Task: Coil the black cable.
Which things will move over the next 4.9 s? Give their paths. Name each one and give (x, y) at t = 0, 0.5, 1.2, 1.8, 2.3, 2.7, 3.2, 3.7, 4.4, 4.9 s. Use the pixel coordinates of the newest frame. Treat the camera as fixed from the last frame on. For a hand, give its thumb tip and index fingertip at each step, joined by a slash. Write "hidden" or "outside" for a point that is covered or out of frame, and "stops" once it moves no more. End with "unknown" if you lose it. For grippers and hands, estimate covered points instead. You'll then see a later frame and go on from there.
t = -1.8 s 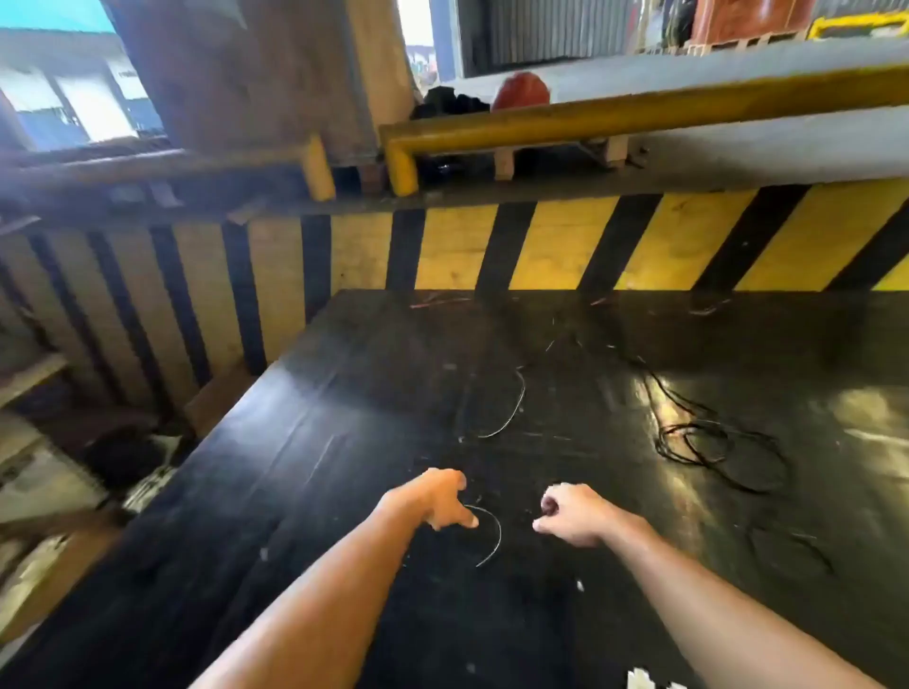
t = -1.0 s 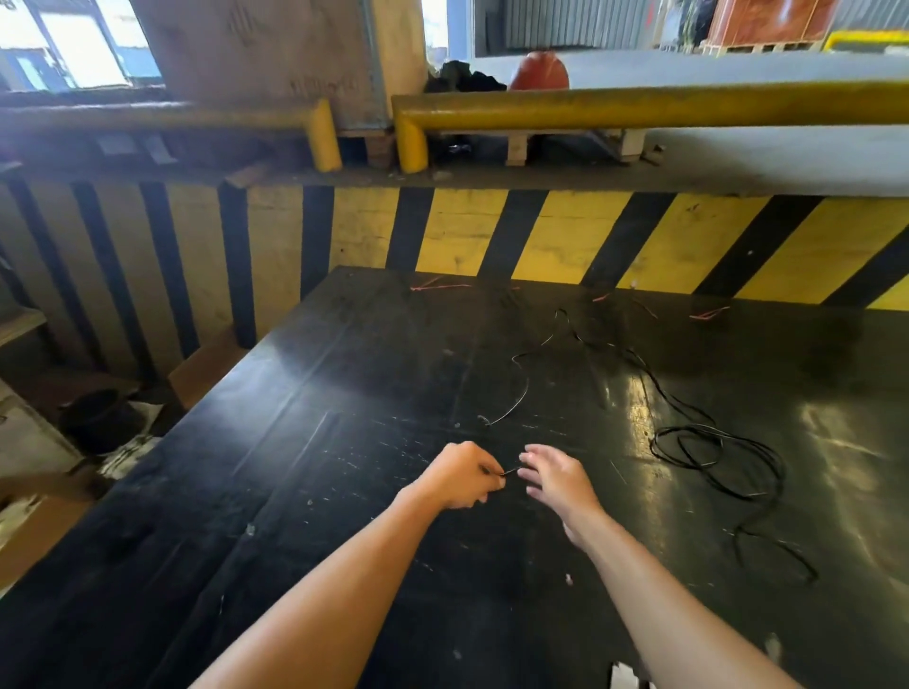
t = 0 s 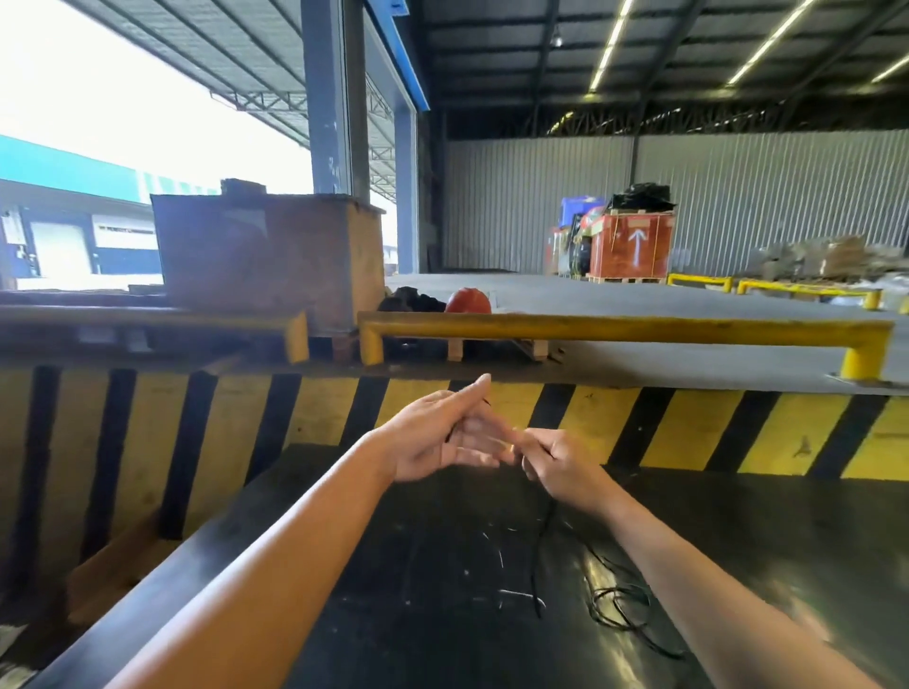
black cable: (596, 575) (602, 554) (485, 464) (505, 363) (486, 438) (488, 327) (473, 457) (502, 329) (521, 308) (451, 426)
left hand: (495, 386)/(515, 433) (432, 402)/(439, 407) (455, 331)/(473, 334) (501, 293)/(538, 290) (518, 400)/(542, 425) (482, 267)/(517, 261) (516, 421)/(528, 455) (525, 301)/(537, 315) (510, 250)/(550, 242) (478, 407)/(470, 436)
right hand: (510, 431)/(511, 467) (526, 446)/(532, 467) (497, 475)/(509, 504) (494, 475)/(498, 504) (557, 360)/(560, 366) (512, 439)/(523, 466) (605, 355)/(613, 372) (526, 429)/(522, 451) (524, 419)/(533, 443) (618, 334)/(620, 356)

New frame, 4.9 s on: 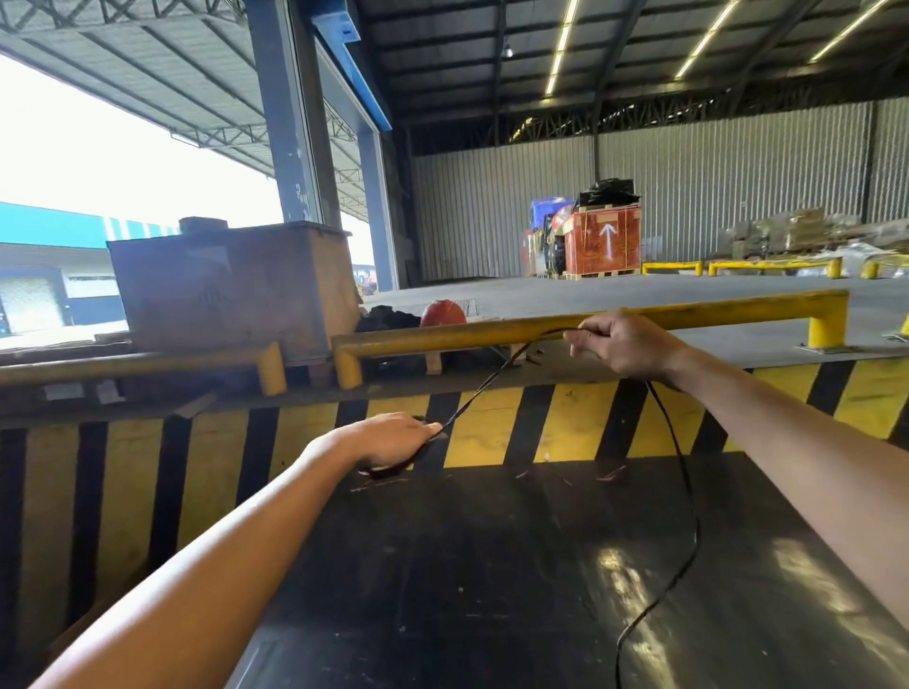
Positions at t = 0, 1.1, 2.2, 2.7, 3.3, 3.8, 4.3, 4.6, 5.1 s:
black cable: (423, 443) (476, 416) (465, 327) (440, 441) (463, 386) (472, 441) (478, 433) (476, 434) (530, 520)
left hand: (438, 423)/(434, 453) (480, 362)/(532, 378) (450, 278)/(485, 274) (475, 401)/(478, 434) (471, 338)/(497, 349) (484, 393)/(528, 440) (473, 354)/(455, 416) (470, 353)/(468, 410) (563, 442)/(558, 461)
right hand: (564, 335)/(569, 357) (539, 352)/(539, 371) (479, 418)/(487, 447) (524, 360)/(521, 361) (467, 450)/(474, 466) (504, 372)/(507, 384) (506, 386)/(489, 383) (512, 394)/(485, 400) (555, 493)/(556, 526)

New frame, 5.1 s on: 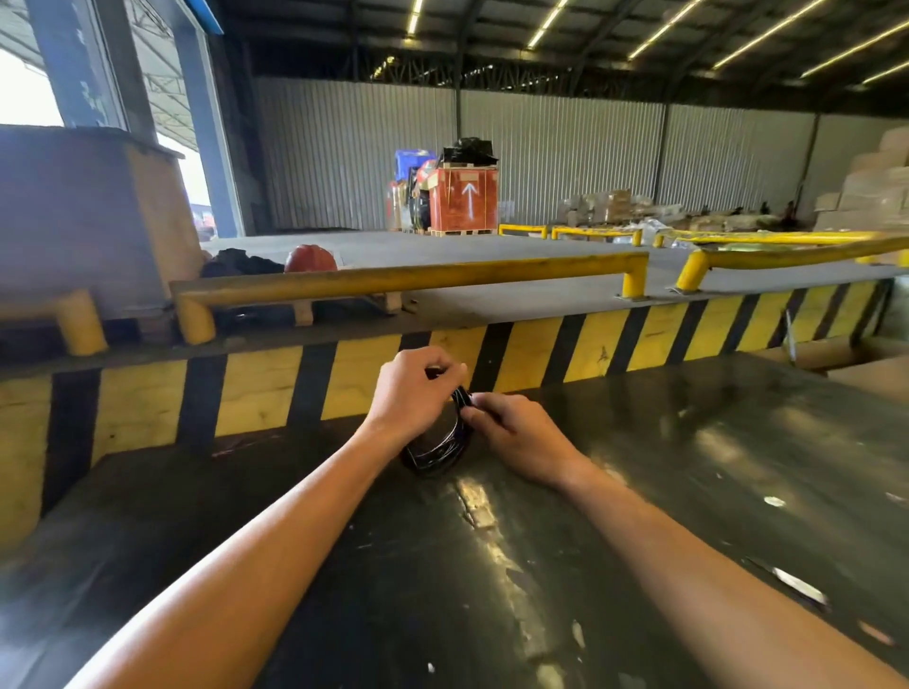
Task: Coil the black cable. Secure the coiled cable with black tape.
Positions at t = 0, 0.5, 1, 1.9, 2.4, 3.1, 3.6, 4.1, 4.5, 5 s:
black cable: (438, 433) (392, 583) (378, 634) (451, 419) (467, 345) (480, 324) (491, 316) (489, 331) (493, 337) (494, 340)
piece of black tape: hidden outside outside (492, 362) (514, 300) (547, 242) (522, 264) (512, 282) stops
left hand: (464, 363)/(460, 380) (422, 537)/(431, 539) (412, 581)/(422, 587) (484, 370)/(488, 380) (509, 292)/(506, 309) (510, 262)/(502, 283) (502, 247)/(504, 273) (490, 266)/(498, 285) (496, 264)/(506, 283) (498, 267)/(507, 282)
right hand: (460, 407)/(462, 434) outside outside (491, 359)/(487, 357) (510, 302)/(497, 297) (550, 242)/(545, 237) (506, 281)/(507, 273) (513, 270)/(498, 275) (505, 326)/(499, 270) (494, 329)/(493, 265)

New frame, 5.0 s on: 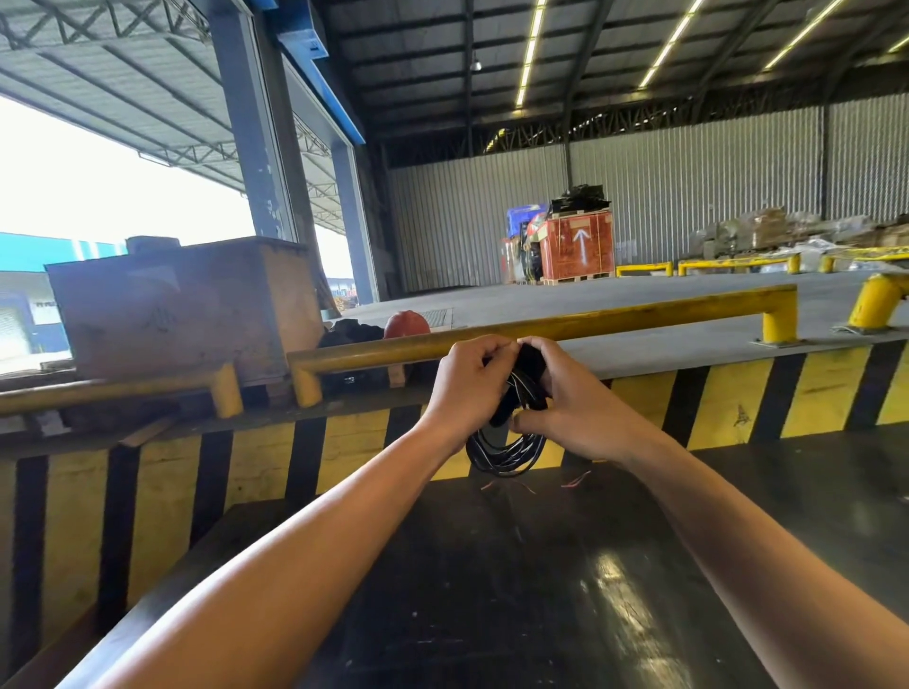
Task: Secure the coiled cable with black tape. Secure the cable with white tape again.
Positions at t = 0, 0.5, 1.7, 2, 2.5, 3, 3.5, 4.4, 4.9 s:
black cable: (507, 429) (523, 417) (520, 431) (524, 440) (531, 446) outside outside (489, 475) (483, 462)
piece of black tape: (527, 365) (537, 357) (533, 369) (538, 380) (555, 397) outside outside (521, 467) (520, 459)
piece of white tape: hidden hidden hidden hidden hidden outside outside (498, 429) (494, 432)
left hand: (510, 343)/(525, 359) (528, 330)/(539, 364) (524, 349)/(521, 389) (528, 358)/(523, 399) (549, 423)/(536, 411) outside outside (484, 437)/(499, 439) (480, 417)/(495, 430)
right hand: (502, 418)/(503, 342) (525, 378)/(526, 333) (530, 372)/(531, 373) (539, 382)/(548, 378) (552, 389)/(553, 395) outside outside (496, 415)/(501, 406) (494, 425)/(492, 424)

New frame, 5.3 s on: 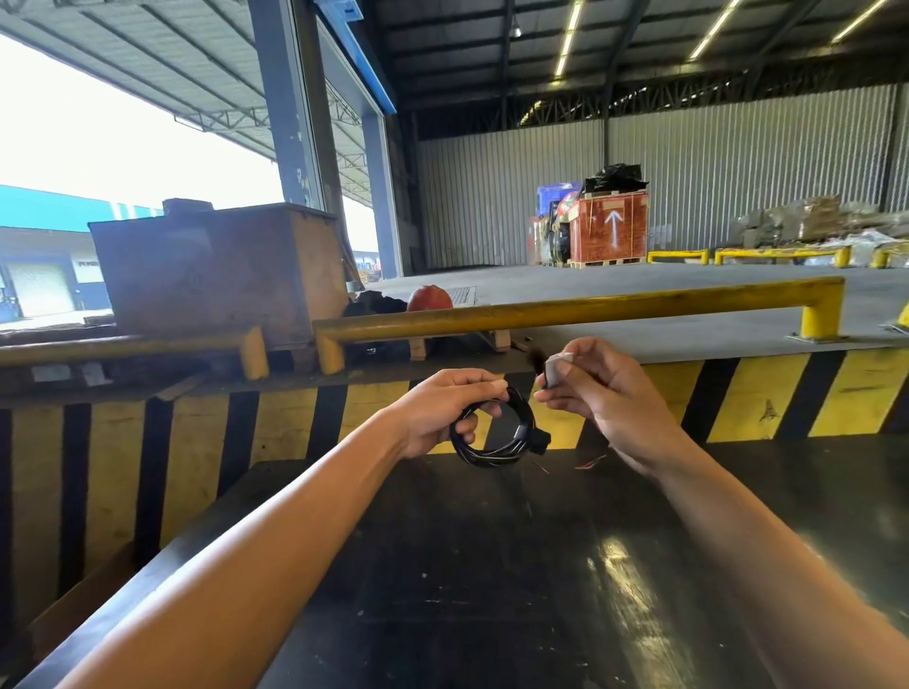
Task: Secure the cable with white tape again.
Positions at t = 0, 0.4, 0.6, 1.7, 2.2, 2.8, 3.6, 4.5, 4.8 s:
black cable: (494, 426) (499, 445) (510, 423) (528, 422) (538, 420) (546, 431) (534, 463) (523, 538) (494, 629)
piece of black tape: (538, 440) (554, 468) (559, 452) (555, 463) (566, 464) (574, 479) (501, 502) (481, 558) (456, 632)
piece of white tape: (555, 369) (538, 401) (551, 389) (548, 406) (553, 408) (551, 405) (564, 423) (561, 517) (532, 618)
left hand: (503, 385)/(509, 399) (515, 403)/(531, 406) (510, 403)/(515, 370) (516, 404)/(509, 394) (528, 395)/(518, 384) (531, 395)/(542, 393) (543, 435)/(546, 366) (502, 544)/(502, 521) (466, 621)/(455, 600)
right hand: (552, 365)/(552, 364) (517, 422)/(516, 402) (530, 403)/(530, 391) (531, 405)/(528, 417) (540, 404)/(539, 418) (546, 399)/(532, 400) (557, 415)/(557, 397) (569, 505)/(570, 505) (522, 629)/(537, 614)

